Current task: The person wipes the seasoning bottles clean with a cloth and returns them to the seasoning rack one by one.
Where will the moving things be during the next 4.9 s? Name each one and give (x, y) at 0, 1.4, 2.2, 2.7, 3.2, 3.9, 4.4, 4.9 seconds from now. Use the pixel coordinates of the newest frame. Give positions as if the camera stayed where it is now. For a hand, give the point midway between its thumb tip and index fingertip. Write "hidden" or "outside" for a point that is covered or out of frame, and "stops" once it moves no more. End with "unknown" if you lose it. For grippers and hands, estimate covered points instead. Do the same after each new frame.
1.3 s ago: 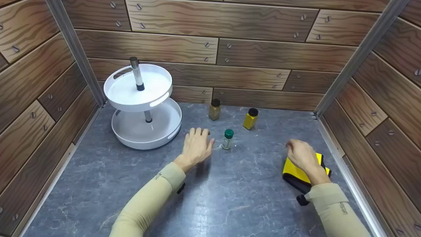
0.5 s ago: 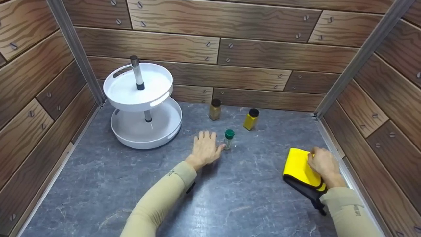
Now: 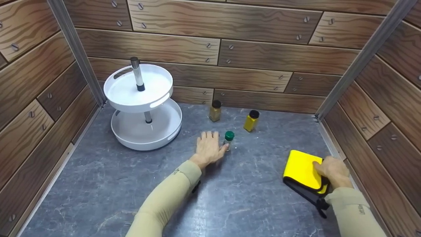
clear seasoning bottle with green cap: (228, 141) (228, 139) (226, 138) (225, 142) (227, 145) (228, 145) (231, 152) (229, 149)
yellow cloth with black trim: (305, 172) (304, 172) (298, 164) (285, 153) (260, 149) (242, 148) (243, 155) (242, 153)
left hand: (229, 142) (233, 145) (231, 145) (229, 149) (231, 151) stops
right hand: (324, 168) (324, 169) (311, 155) (297, 146) (275, 145) (250, 147) (247, 146) (248, 149)

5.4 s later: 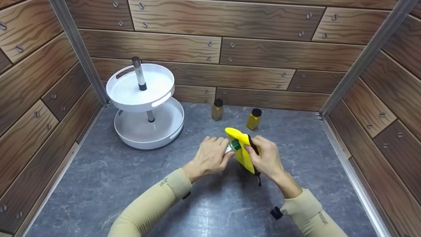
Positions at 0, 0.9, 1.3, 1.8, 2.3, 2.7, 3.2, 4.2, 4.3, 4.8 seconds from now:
clear seasoning bottle with green cap: (230, 147) (226, 145) (229, 142) (229, 140) (228, 140) (230, 144) (228, 141) (228, 142) (226, 141) (219, 140)
yellow cloth with black trim: (243, 151) (243, 144) (240, 144) (238, 149) (237, 155) (239, 151) (237, 159) (236, 163) (236, 163) (240, 158)
left hand: (236, 152) (233, 149) (237, 146) (237, 141) (236, 141) (238, 146) (237, 143) (236, 144) (235, 144) (228, 142)
right hand: (250, 147) (256, 137) (251, 137) (245, 144) (244, 147) (246, 145) (245, 152) (244, 156) (243, 156) (254, 152)

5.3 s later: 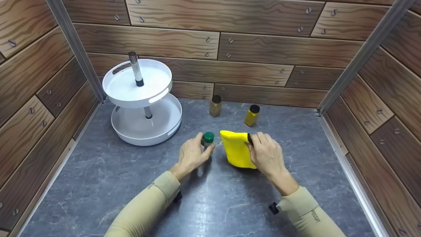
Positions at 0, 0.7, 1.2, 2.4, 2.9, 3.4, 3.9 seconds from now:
clear seasoning bottle with green cap: (207, 144) (205, 148) (206, 147) (222, 137) (224, 141) stops
yellow cloth with black trim: (239, 149) (239, 148) (238, 146) (230, 147) stops
left hand: (217, 145) (213, 149) (215, 148) (230, 137) (232, 142) stops
right hand: (254, 144) (255, 143) (254, 142) (238, 151) (241, 145) stops

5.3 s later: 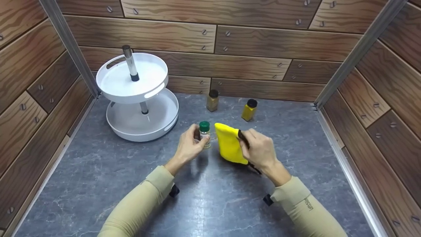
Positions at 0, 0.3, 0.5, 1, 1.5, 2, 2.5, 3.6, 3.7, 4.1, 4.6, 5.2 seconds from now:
clear seasoning bottle with green cap: (205, 135) (203, 137) (202, 140) (204, 144) (206, 144) (205, 145) (207, 143) (219, 140) (220, 140) (220, 135) (222, 139) (220, 132)
left hand: (213, 137) (211, 139) (210, 142) (212, 145) (213, 147) (212, 146) (217, 145) (228, 142) (229, 141) (228, 138) (231, 140) (230, 135)
right hand: (247, 141) (247, 137) (247, 137) (248, 138) (250, 138) (249, 138) (247, 138) (240, 137) (239, 139) (237, 147) (239, 142) (239, 145)

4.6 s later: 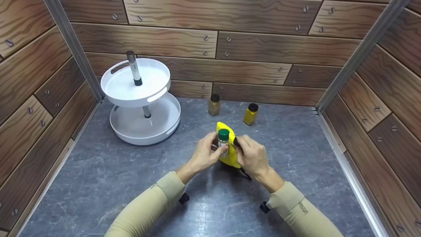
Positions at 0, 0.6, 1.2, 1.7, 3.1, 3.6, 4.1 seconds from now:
clear seasoning bottle with green cap: (223, 143) (222, 136) (225, 139) (223, 136) (208, 144) (211, 147) (211, 150)
left hand: (232, 144) (231, 139) (233, 140) (232, 138) (217, 147) (220, 152) (219, 153)
right hand: (240, 145) (240, 148) (242, 142) (240, 146) (253, 140) stops

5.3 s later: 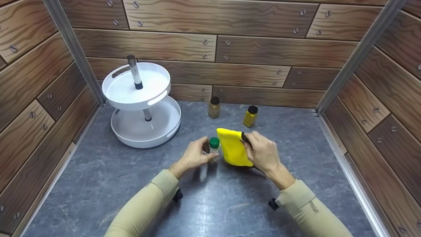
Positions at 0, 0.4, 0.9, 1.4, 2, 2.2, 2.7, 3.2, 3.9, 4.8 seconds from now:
clear seasoning bottle with green cap: (214, 149) (217, 142) (221, 139) (219, 137) (224, 145) (224, 143) (219, 137) (223, 143) (223, 140) (213, 139)
yellow cloth with black trim: (234, 147) (233, 141) (231, 144) (229, 153) (233, 147) (233, 147) (228, 156) (232, 150) (231, 157) (248, 157)
left hand: (222, 153) (226, 145) (230, 140) (228, 139) (232, 147) (232, 145) (227, 139) (231, 144) (231, 141) (222, 140)
right hand: (248, 142) (246, 136) (239, 140) (238, 154) (242, 144) (241, 145) (238, 155) (241, 145) (240, 156) (259, 147)

